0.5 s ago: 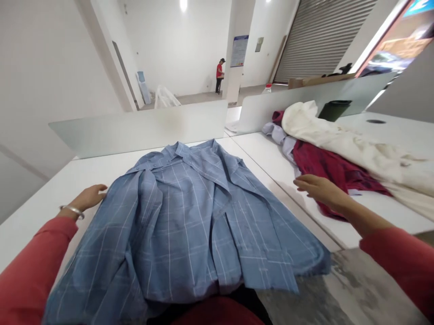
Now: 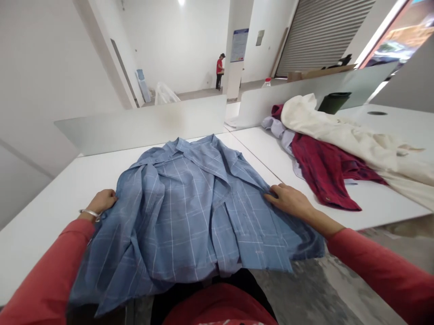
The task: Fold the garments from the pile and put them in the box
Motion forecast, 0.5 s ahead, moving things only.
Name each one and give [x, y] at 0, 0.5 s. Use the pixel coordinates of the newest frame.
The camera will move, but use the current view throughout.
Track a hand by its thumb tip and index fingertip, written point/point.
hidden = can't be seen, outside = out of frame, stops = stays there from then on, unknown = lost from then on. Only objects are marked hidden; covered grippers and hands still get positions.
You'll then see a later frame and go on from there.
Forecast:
left hand: [115, 198]/[114, 200] [99, 181]/[95, 180]
right hand: [265, 194]/[270, 195] [288, 166]/[293, 169]

